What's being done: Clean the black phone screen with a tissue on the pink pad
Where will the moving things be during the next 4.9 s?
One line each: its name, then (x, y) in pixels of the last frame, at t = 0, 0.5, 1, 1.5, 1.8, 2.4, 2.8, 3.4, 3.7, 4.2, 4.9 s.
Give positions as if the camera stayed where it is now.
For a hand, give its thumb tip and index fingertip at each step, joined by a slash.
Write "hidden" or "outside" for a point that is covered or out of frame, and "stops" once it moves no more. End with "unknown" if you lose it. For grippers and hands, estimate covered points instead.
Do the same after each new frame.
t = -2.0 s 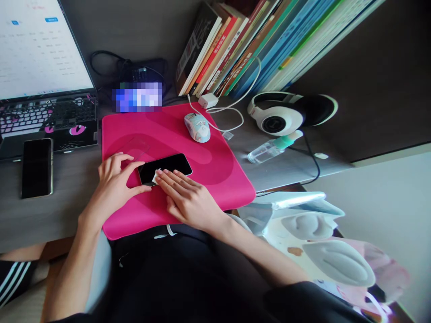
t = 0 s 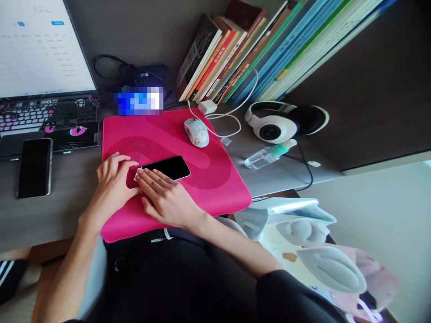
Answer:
small folded white tissue: (139, 175) (151, 180) (177, 170) (176, 159) (183, 172) (177, 168) (164, 161) (163, 168) (159, 162) (157, 178) (149, 176)
left hand: (139, 183)/(139, 165) (144, 187)/(143, 166) (147, 188)/(144, 166) (147, 188)/(143, 167) (148, 189)/(144, 167) (149, 190)/(144, 167) (149, 190)/(145, 167) (149, 190)/(147, 167) (150, 189)/(147, 168) (149, 190)/(146, 167) (147, 187)/(142, 169)
right hand: (143, 198)/(137, 179) (159, 199)/(146, 183) (183, 187)/(172, 168) (181, 175)/(173, 158) (189, 190)/(180, 171) (182, 188)/(173, 168) (168, 178)/(163, 160) (169, 186)/(159, 168) (163, 180)/(154, 163) (163, 198)/(151, 180) (154, 198)/(142, 180)

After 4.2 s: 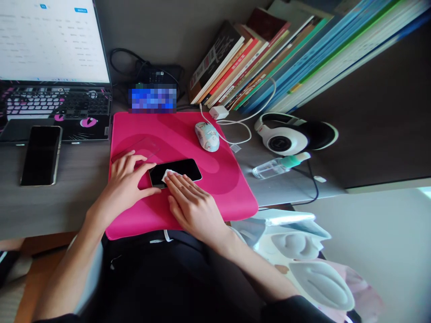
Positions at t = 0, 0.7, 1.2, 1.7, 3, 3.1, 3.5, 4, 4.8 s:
small folded white tissue: (168, 177) (159, 174) (152, 167) (158, 177) (187, 157) (190, 159) (194, 167) (193, 163) (191, 161)
left hand: (157, 189)/(155, 165) (154, 185)/(152, 166) (146, 183)/(150, 164) (152, 183)/(153, 164) (158, 187)/(154, 165) stops
right hand: (172, 197)/(162, 178) (163, 197)/(152, 177) (154, 188)/(146, 172) (163, 198)/(153, 182) (192, 172)/(185, 157) (194, 175)/(187, 160) (198, 182)/(188, 165) (196, 181)/(188, 164) (192, 180)/(186, 161)

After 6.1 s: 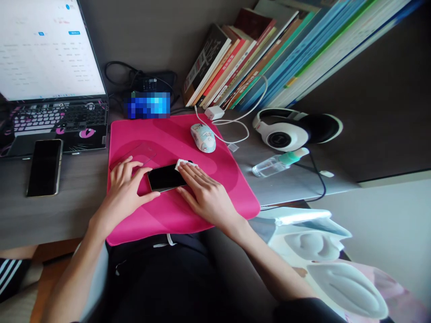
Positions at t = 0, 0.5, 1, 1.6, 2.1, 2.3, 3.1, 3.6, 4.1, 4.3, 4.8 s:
small folded white tissue: (181, 165) (168, 170) (165, 182) (153, 172) (159, 184) (172, 181) (193, 174) (185, 160) (192, 160) (194, 162) (205, 171)
right hand: (179, 189)/(176, 167) (167, 193)/(165, 171) (163, 210)/(161, 186) (146, 201)/(148, 177) (161, 207)/(153, 188) (175, 201)/(165, 184) (198, 187)/(189, 176) (187, 176)/(182, 160) (197, 170)/(188, 160) (204, 168)/(194, 161) (212, 169)/(201, 168)

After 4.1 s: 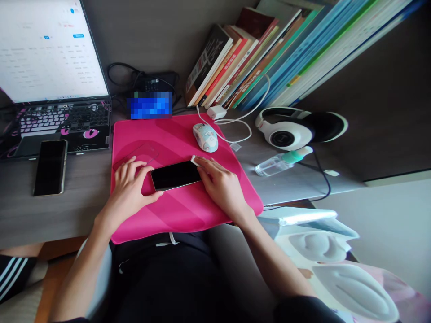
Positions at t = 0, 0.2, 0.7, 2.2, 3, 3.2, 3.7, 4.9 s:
small folded white tissue: (195, 160) (197, 162) (208, 170) (195, 169) (187, 162) (187, 163) (188, 175) (168, 164)
right hand: (199, 169)/(191, 159) (206, 167)/(197, 160) (215, 168)/(203, 167) (196, 177)/(188, 174) (185, 190)/(184, 162) (185, 189)/(184, 161) (185, 208)/(188, 177) (163, 194)/(163, 166)

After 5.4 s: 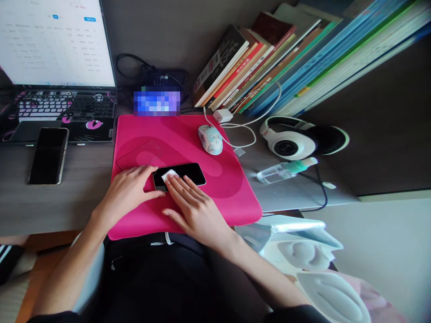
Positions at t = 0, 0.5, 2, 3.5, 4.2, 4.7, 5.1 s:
small folded white tissue: (169, 177) (164, 179) (192, 175) (198, 167) (201, 173) stops
right hand: (163, 210)/(162, 178) (158, 214)/(156, 184) (196, 195)/(187, 180) (199, 188)/(193, 171) (202, 190)/(194, 178) stops

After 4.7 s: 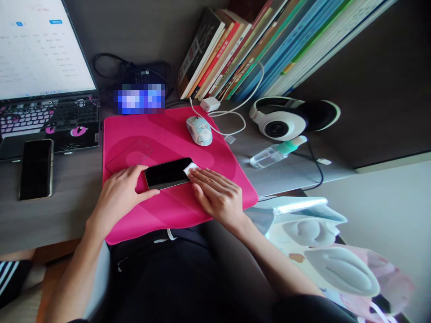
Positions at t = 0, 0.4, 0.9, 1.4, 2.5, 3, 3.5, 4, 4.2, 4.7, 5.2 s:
small folded white tissue: (191, 170) (190, 170) (191, 170) (190, 170) (190, 169) (190, 169) (190, 170) (190, 169) (190, 169) (191, 169) (183, 158)
right hand: (195, 186)/(184, 175) (196, 185)/(183, 176) (196, 185)/(183, 176) (196, 186)/(184, 176) (196, 185)/(185, 176) (196, 185)/(185, 176) (196, 185)/(184, 176) (196, 185)/(183, 175) (196, 185)/(184, 175) (196, 184)/(185, 175) (182, 186)/(179, 161)

